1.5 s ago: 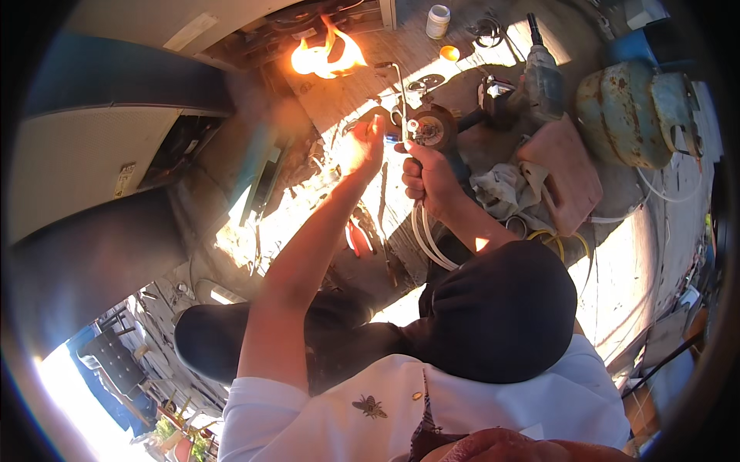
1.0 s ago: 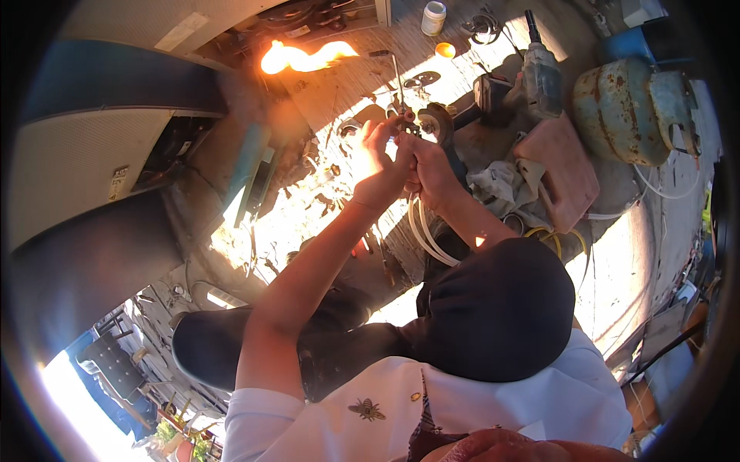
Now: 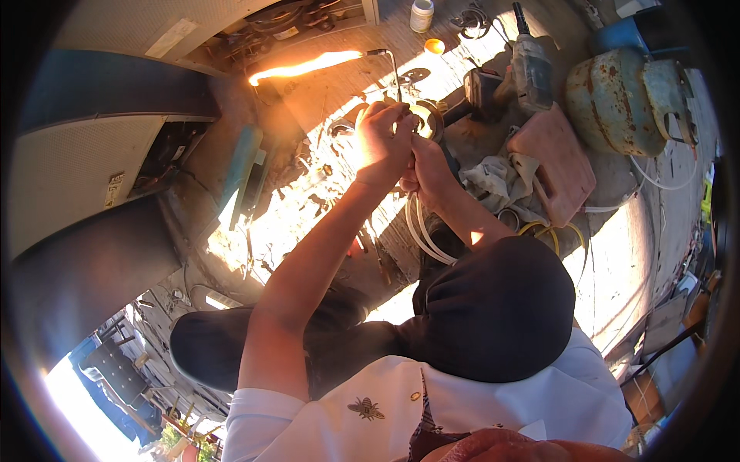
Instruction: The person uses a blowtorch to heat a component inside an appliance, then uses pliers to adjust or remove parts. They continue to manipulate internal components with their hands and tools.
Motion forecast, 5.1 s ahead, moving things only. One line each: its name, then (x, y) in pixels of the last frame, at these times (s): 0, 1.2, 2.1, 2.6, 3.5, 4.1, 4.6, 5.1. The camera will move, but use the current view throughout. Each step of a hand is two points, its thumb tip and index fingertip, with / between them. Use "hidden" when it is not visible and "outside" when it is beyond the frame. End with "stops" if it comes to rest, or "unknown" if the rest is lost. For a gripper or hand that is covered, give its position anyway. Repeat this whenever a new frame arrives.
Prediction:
blue-handled gas blowtorch: (404, 112) (413, 109) (438, 99) (400, 85) (308, 89) (388, 116) (424, 129) (367, 81)
red-handled pliers: (355, 244) (355, 244) (355, 244) (355, 244) (355, 244) (355, 244) (355, 244) (353, 196)
left hand: (411, 120)/(406, 109) (422, 117)/(418, 109) (626, 380)/(649, 336) (418, 161)/(429, 150) (333, 155)/(348, 151) (390, 206)/(399, 196) (411, 240)/(411, 210) (359, 157)/(365, 146)
right hand: (405, 134)/(408, 150) (415, 129)/(418, 148) (432, 111)/(432, 124) (399, 102)/(398, 93) (359, 95)/(348, 117) (368, 230)/(385, 229) (344, 253)/(365, 252) (340, 241)/(363, 243)

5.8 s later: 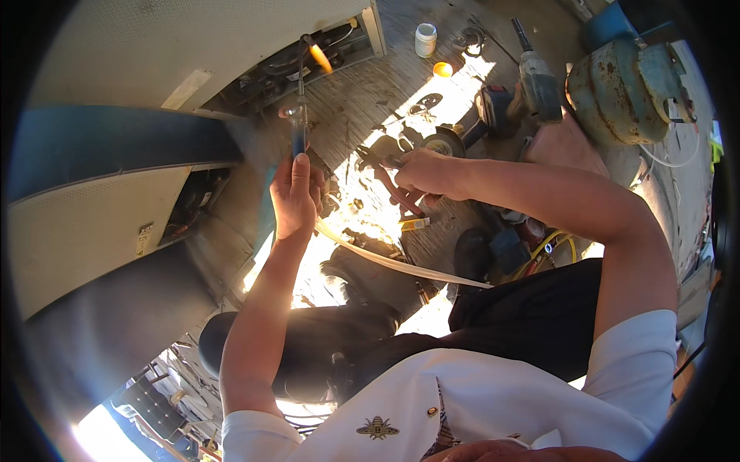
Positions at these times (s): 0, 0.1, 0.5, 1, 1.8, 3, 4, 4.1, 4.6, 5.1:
blue-handled gas blowtorch: (299, 114) (307, 115) (330, 103) (318, 103) (334, 91) (313, 159) (319, 106) stops
red-handled pliers: (387, 176) (386, 172) (405, 130) (406, 94) (420, 55) (398, 90) (381, 75) (376, 74) (373, 65) (375, 64)
left hand: (303, 154)/(312, 150) (308, 151)/(319, 148) (332, 138)/(325, 127) (312, 134)/(304, 121) (327, 125)/(322, 112) (302, 193)/(302, 173) (312, 142)/(309, 130) (312, 140)/(308, 128) (309, 146)/(305, 136) (311, 143)/(309, 129)
right hand: (405, 187)/(399, 188) (405, 188)/(396, 184) (398, 147)/(410, 163) (401, 107)/(404, 114) (425, 69)/(434, 71) (387, 90)/(389, 98) (375, 82)/(375, 84) (371, 82)/(371, 85) (364, 68)/(375, 74) (365, 70)/(379, 70)

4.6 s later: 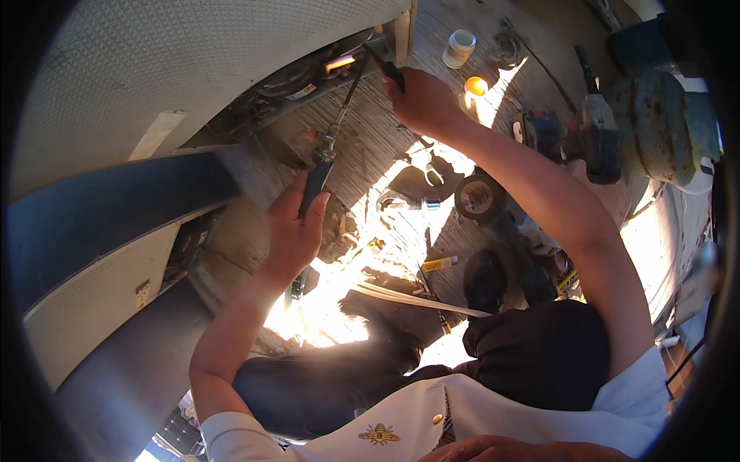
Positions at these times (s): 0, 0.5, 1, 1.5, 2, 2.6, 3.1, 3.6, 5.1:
left hand: (326, 194)/(319, 178) (328, 190)/(323, 170) (325, 184)/(322, 172) (328, 186)/(319, 164) stops
right hand: (386, 84)/(398, 90) (386, 84)/(400, 82) (385, 84)/(396, 81) (385, 82)/(396, 81) (386, 82)/(395, 75) (384, 83)/(387, 71) (386, 83)/(395, 76) stops

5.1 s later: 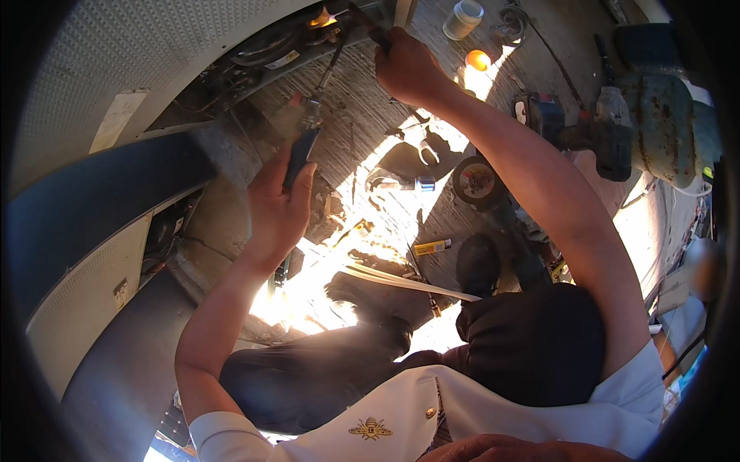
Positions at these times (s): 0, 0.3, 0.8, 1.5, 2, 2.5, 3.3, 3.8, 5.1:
right hand: (380, 50)/(389, 45) (381, 51)/(389, 45) (372, 50)/(381, 43) (364, 54)/(381, 52) (361, 52)/(380, 56) (362, 52)/(377, 54) (360, 56)/(376, 52) (366, 55)/(381, 50) (376, 63)/(388, 55)

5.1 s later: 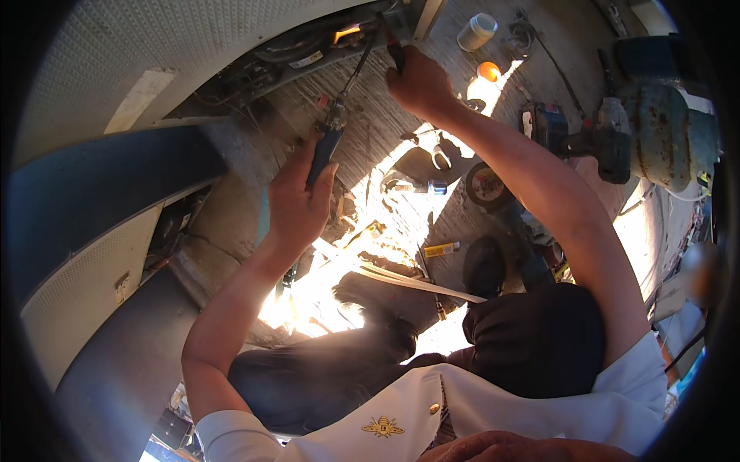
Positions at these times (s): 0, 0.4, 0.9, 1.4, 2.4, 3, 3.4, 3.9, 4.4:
red-handled pliers: (395, 53) (393, 57) (411, 74) (414, 91) stops
right hand: (394, 69)/(404, 63) (392, 72)/(395, 60) (388, 98)/(397, 100) (321, 160)/(328, 170) (321, 133)/(336, 154) (326, 133)/(334, 152) (325, 132)/(333, 150) (323, 132)/(332, 148) (324, 132)/(338, 140)

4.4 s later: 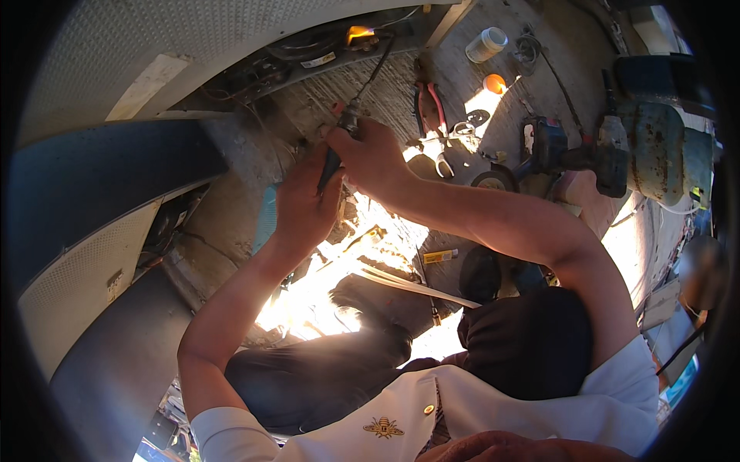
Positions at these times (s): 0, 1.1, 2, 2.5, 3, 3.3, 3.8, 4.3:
red-handled pliers: (428, 100) (428, 100) (428, 100) (428, 100) (428, 100) (428, 100) (426, 92) (432, 77)
right hand: (334, 134)/(347, 143) (336, 128)/(348, 110) (344, 117)/(351, 106) (345, 115)/(352, 108) (344, 116)/(349, 106) (359, 106)/(367, 97) (410, 118)/(433, 95) (421, 88)/(421, 93)

